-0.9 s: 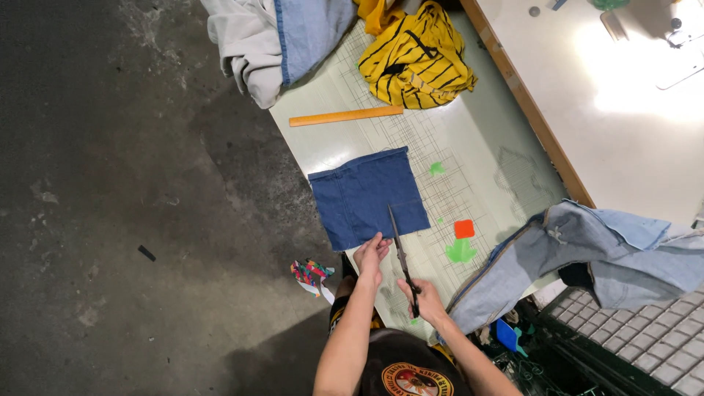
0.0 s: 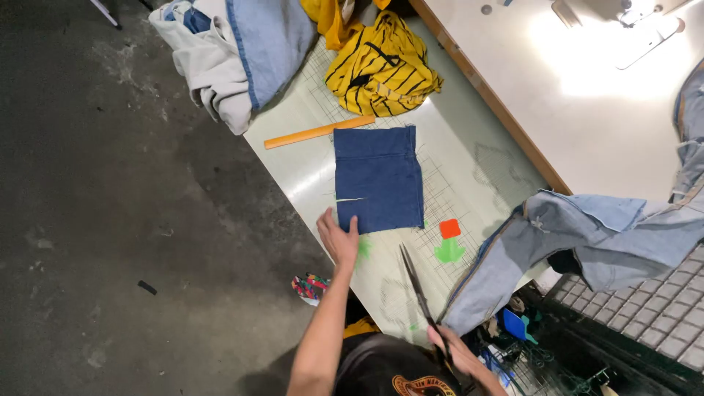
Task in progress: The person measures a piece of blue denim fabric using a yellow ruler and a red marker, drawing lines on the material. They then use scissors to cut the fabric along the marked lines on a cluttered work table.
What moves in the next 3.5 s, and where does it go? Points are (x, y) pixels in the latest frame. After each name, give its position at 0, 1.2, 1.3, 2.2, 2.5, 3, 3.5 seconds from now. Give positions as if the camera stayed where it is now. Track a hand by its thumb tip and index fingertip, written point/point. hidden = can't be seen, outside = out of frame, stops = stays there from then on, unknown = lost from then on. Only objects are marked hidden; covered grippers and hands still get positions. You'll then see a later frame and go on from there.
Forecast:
black-handled scissors: (424, 304) (383, 272) (383, 272) (383, 261) (382, 259) (393, 282) (394, 271)
small dark blue denim square: hidden (358, 219) (357, 219) (359, 221) (359, 221) (314, 269) (368, 313)
left hand: (354, 216)/(330, 208) (368, 230)/(359, 225) (368, 230)/(359, 225) (370, 232)/(360, 227) (370, 231)/(361, 225) (323, 270)/(318, 278) (372, 330)/(372, 301)
right hand: (426, 328)/(434, 343) (382, 289)/(384, 310) (381, 288)/(384, 309) (378, 277)/(387, 298) (375, 276)/(385, 294) (385, 310)/(403, 309) (392, 303)/(398, 298)

